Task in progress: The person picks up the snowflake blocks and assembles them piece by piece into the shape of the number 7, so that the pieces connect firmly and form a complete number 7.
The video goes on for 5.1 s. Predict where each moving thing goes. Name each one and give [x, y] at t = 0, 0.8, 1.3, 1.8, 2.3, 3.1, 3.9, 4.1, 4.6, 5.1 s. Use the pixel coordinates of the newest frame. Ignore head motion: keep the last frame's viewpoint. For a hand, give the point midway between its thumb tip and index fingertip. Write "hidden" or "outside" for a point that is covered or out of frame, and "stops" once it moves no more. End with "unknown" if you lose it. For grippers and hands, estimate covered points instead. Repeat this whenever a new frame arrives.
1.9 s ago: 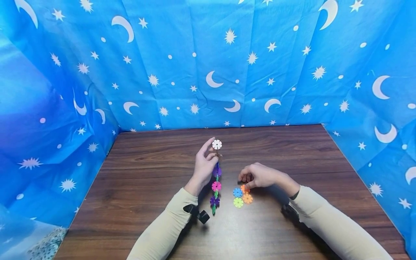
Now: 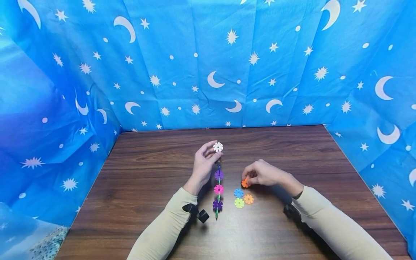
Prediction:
dark orange snowflake block: [246, 183] [238, 160] [231, 148] stops
right hand: [248, 182] [241, 158] [235, 147] [234, 146] [235, 146] [234, 147] [234, 147] [235, 147] [237, 148] [245, 156]

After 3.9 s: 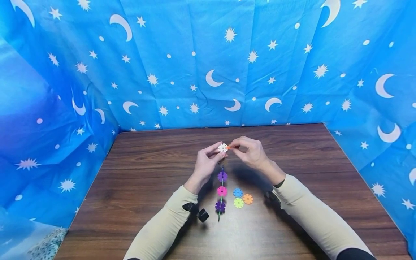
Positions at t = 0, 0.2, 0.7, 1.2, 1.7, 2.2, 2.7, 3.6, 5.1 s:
light orange snowflake block: [248, 199] [248, 199] [248, 199] [248, 199] [248, 199] [248, 199] [248, 199] [248, 200] [243, 160]
right hand: [233, 147] [234, 147] [236, 148] [244, 156] [245, 178] [247, 193] [250, 200] [253, 197] [246, 157]

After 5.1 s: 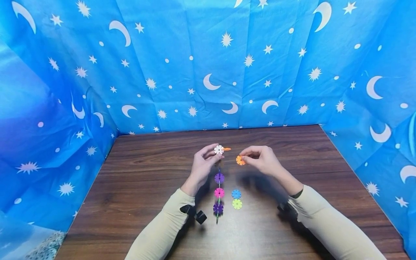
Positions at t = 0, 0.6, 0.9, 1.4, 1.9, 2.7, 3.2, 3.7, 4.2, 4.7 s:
light orange snowflake block: [240, 160] [235, 151] [235, 149] [234, 149] [233, 149] [233, 150] [230, 149] stops
right hand: [244, 157] [239, 147] [240, 145] [239, 146] [238, 146] [237, 146] [239, 146] [239, 162] [236, 179] [237, 190]

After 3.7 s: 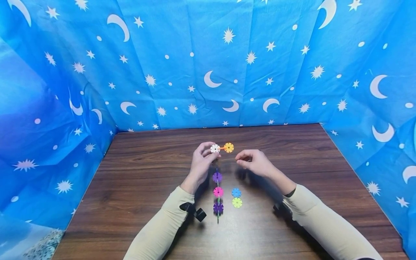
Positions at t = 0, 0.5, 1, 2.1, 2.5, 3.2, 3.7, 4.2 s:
blue snowflake block: [237, 193] [237, 193] [237, 193] [236, 194] [237, 192] [238, 183] [240, 165] [240, 154]
right hand: [239, 161] [236, 178] [237, 189] [238, 192] [240, 192] [241, 181] [243, 164] [243, 154]

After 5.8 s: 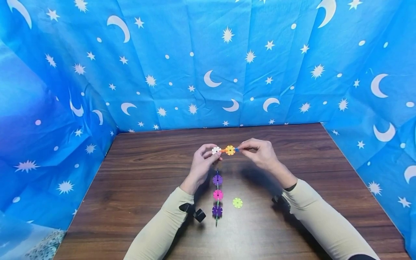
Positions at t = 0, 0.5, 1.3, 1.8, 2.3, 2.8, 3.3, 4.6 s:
right hand: [243, 149] [242, 149] [241, 149] [242, 150] [242, 148] [239, 149] [240, 150] [239, 166]

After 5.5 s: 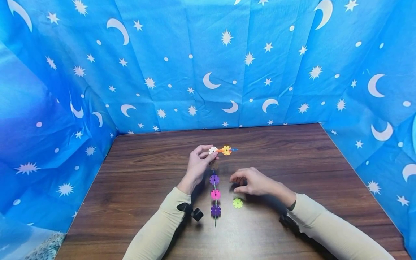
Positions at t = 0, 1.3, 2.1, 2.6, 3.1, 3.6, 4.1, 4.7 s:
lime green snowflake block: [238, 203] [238, 203] [237, 201] [238, 199] [239, 184] [242, 168] [243, 157] [242, 151]
right hand: [235, 186] [239, 201] [241, 199] [242, 198] [242, 183] [245, 166] [247, 154] [247, 148]

